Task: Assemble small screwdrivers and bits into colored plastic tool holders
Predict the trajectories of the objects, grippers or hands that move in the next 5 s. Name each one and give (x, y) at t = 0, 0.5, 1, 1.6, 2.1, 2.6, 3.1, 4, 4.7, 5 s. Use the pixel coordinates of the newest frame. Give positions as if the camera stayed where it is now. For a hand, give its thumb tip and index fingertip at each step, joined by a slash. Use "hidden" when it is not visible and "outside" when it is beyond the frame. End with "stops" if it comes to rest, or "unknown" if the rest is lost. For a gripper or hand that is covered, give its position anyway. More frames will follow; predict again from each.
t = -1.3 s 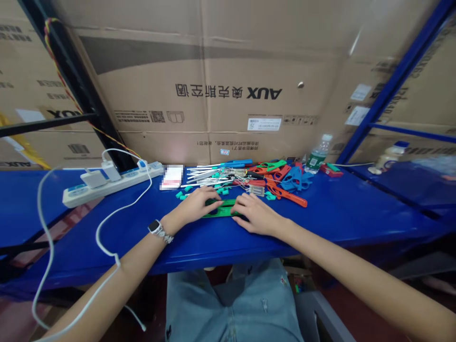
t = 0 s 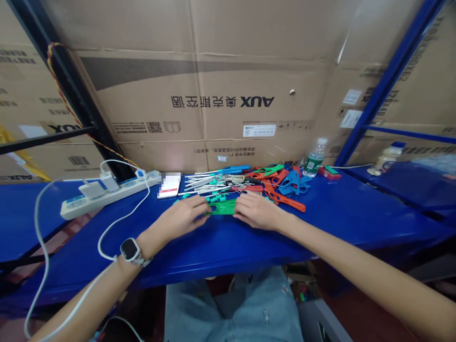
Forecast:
green plastic holder shell: (222, 208) (220, 162) (223, 167) (222, 167) (229, 170) stops
small metal part with white wire: hidden hidden hidden hidden (213, 165) (218, 156) (218, 153) (216, 172) (214, 217) (218, 210)
left hand: (208, 215)/(211, 216) (210, 164)/(212, 163) (206, 179)/(209, 180) (207, 177)/(209, 174) (209, 166)/(209, 166) (210, 156)/(211, 155) (209, 151)/(209, 150) (203, 172)/(202, 172) (201, 214)/(202, 216) (206, 206)/(205, 214)
right hand: (233, 215)/(236, 215) (233, 164)/(233, 164) (237, 178)/(234, 178) (232, 172)/(232, 172) (233, 176)/(232, 172) (231, 177)/(233, 176) (220, 171)/(222, 168) (227, 175)/(225, 175) (227, 213)/(227, 212) (224, 217)/(225, 210)

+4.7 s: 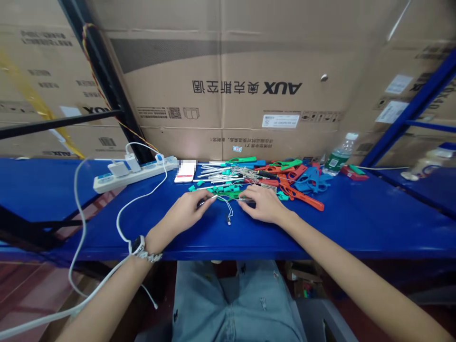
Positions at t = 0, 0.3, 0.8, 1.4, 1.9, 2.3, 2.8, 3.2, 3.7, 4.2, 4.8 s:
green plastic holder shell with loop: (229, 194) (229, 194) (229, 194) (229, 194) (229, 194) (229, 194) (229, 194) (232, 201) (236, 202) stops
small metal part with white wire: (227, 204) (232, 197) (235, 182) (237, 176) (233, 180) (228, 185) (229, 194) (233, 195) (238, 196) (239, 198) hidden
left hand: (216, 199)/(216, 202) (221, 193)/(218, 200) (222, 177)/(215, 189) (225, 170)/(219, 183) (223, 181)/(215, 191) (220, 183)/(210, 194) (219, 197)/(217, 200) (227, 198)/(227, 195) (235, 201)/(240, 202) (235, 202)/(240, 205) (237, 209)/(241, 203)
right hand: (240, 201)/(240, 201) (238, 205)/(239, 199) (242, 198)/(241, 190) (239, 186)/(241, 187) (243, 189)/(243, 186) (238, 192)/(236, 191) (240, 198)/(238, 200) (239, 200)/(238, 203) (241, 200)/(235, 201) (247, 204)/(237, 199) (246, 210)/(238, 202)

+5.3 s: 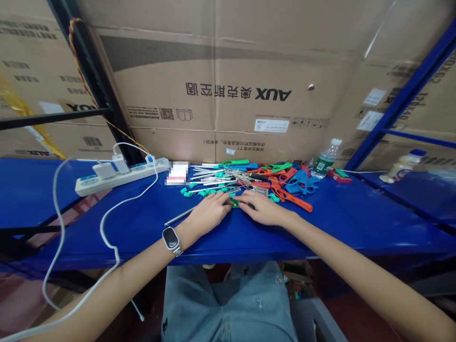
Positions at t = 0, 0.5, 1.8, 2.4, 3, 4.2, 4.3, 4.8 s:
green plastic holder shell with loop: (234, 203) (234, 203) (226, 208) (223, 208) (226, 208) stops
thin metal tube: (180, 218) (180, 218) (203, 205) (200, 207) (188, 204) hidden hidden hidden
left hand: (230, 209)/(228, 210) (229, 209)/(227, 213) (213, 205)/(212, 196) (204, 205)/(208, 208) (217, 205)/(215, 204) (218, 198)/(225, 201) (218, 199)/(224, 202) (222, 202)/(224, 204)
right hand: (239, 204)/(229, 200) (233, 192)/(230, 192) (235, 206)/(229, 202) (237, 206)/(229, 203) stops

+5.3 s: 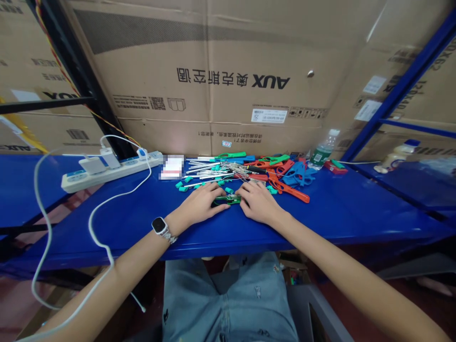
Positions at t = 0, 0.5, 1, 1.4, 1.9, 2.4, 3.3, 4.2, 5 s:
green plastic holder shell with loop: (228, 199) (229, 200) (233, 200) (232, 200) (235, 201) (237, 201) (233, 200) (238, 198) (225, 198)
small metal part with white wire: (231, 197) (232, 197) (236, 195) (236, 196) (239, 192) (240, 194) (237, 198) hidden hidden
left hand: (230, 206)/(226, 198) (230, 206)/(231, 197) (234, 197)/(230, 196) (237, 197)/(233, 197) (234, 195)/(232, 194) (239, 207)/(236, 190) (234, 207)/(229, 199) (235, 200)/(237, 199) (216, 197)/(218, 194)
right hand: (240, 197)/(236, 197) (238, 198)/(235, 196) (240, 198)/(238, 197) (240, 199)/(240, 197) (241, 196)/(240, 190) (246, 191)/(242, 193) (244, 197)/(242, 197) (250, 204)/(238, 194) (231, 207)/(232, 190)

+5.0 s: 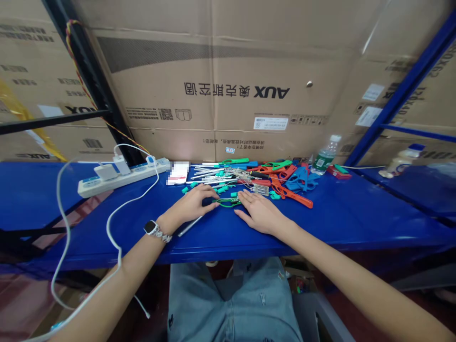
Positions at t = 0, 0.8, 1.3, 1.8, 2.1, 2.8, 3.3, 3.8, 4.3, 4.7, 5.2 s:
thin metal tube: (191, 225) (214, 199) (194, 204) hidden hidden hidden hidden hidden (195, 205) hidden hidden
right hand: (235, 211)/(236, 195) (236, 212)/(235, 196) (233, 203)/(238, 200) (234, 196)/(231, 200) (235, 197)/(231, 200) (236, 197)/(233, 201) (236, 197)/(233, 201) (235, 197)/(233, 201) (233, 200)/(235, 204) (230, 207)/(232, 200) (231, 206)/(232, 200)

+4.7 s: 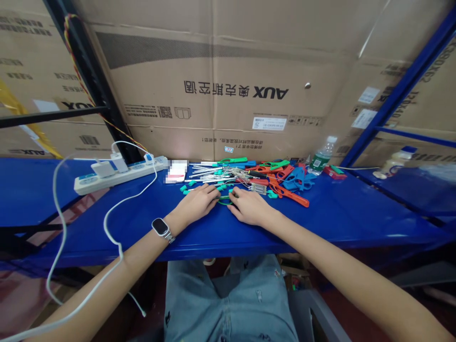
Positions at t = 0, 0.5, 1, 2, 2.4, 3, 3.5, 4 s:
right hand: (228, 206)/(230, 199) (229, 204)/(230, 199) (229, 205)/(229, 198) (230, 206)/(229, 201) (230, 199)/(232, 201) (231, 195)/(231, 197) stops

